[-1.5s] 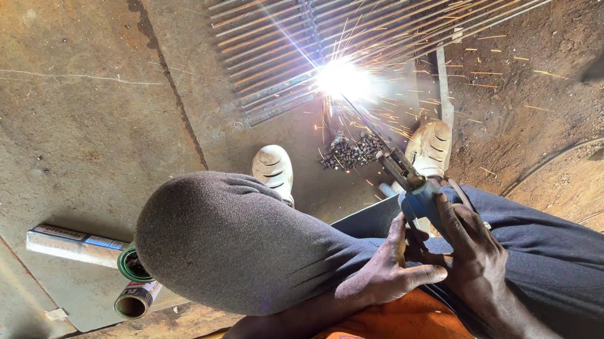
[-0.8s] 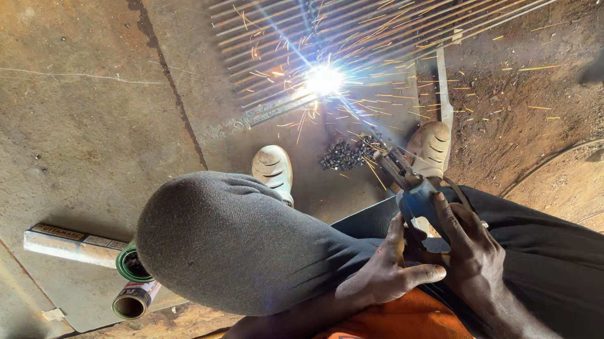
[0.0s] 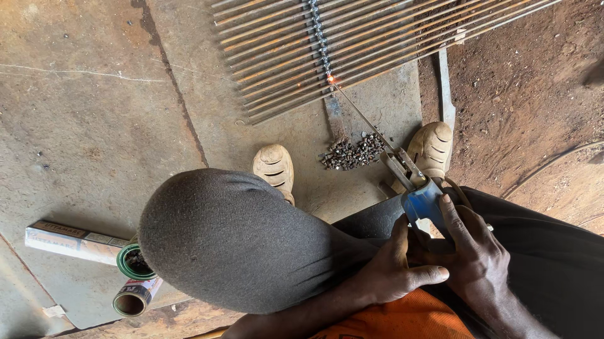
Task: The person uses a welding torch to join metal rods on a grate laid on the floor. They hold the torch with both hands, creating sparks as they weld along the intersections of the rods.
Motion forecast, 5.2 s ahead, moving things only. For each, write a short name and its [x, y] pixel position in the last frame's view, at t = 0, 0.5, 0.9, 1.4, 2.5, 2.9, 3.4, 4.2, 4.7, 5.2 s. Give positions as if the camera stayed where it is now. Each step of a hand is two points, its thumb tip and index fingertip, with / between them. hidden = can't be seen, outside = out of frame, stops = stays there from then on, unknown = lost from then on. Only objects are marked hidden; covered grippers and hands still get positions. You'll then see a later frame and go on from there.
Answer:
blue welding torch (electrode holder with rod): [421, 198] [422, 198] [427, 199] [423, 200] [461, 182] [470, 181] [430, 195] stops
right hand: [418, 254]/[446, 198] [419, 255]/[446, 198] [424, 253]/[454, 200] [422, 255]/[447, 201] [442, 229]/[484, 182] [441, 227]/[494, 180] [429, 244]/[458, 197] [429, 249]/[454, 197] [424, 244]/[454, 195] [429, 248]/[459, 197]

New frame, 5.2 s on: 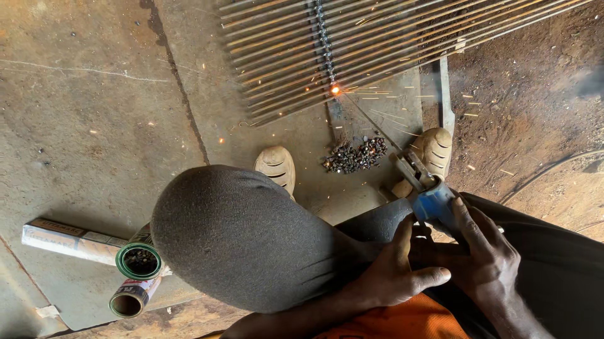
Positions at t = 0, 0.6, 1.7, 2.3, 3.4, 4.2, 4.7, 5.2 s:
blue welding torch (electrode holder with rod): [431, 199] [429, 200] [430, 199] [428, 199] [443, 196] [461, 150] [467, 134] [428, 131]
left hand: [448, 275]/[432, 214] [447, 275]/[426, 212] [449, 275]/[426, 212] [445, 276]/[426, 209] [449, 277]/[435, 214] [425, 240]/[426, 212] [295, 238]/[297, 204] unknown
right hand: [429, 252]/[459, 202] [424, 253]/[454, 201] [427, 253]/[456, 201] [427, 249]/[453, 200] [437, 242]/[474, 194] [571, 205]/outside [446, 205]/[473, 211] [420, 161]/[456, 155]

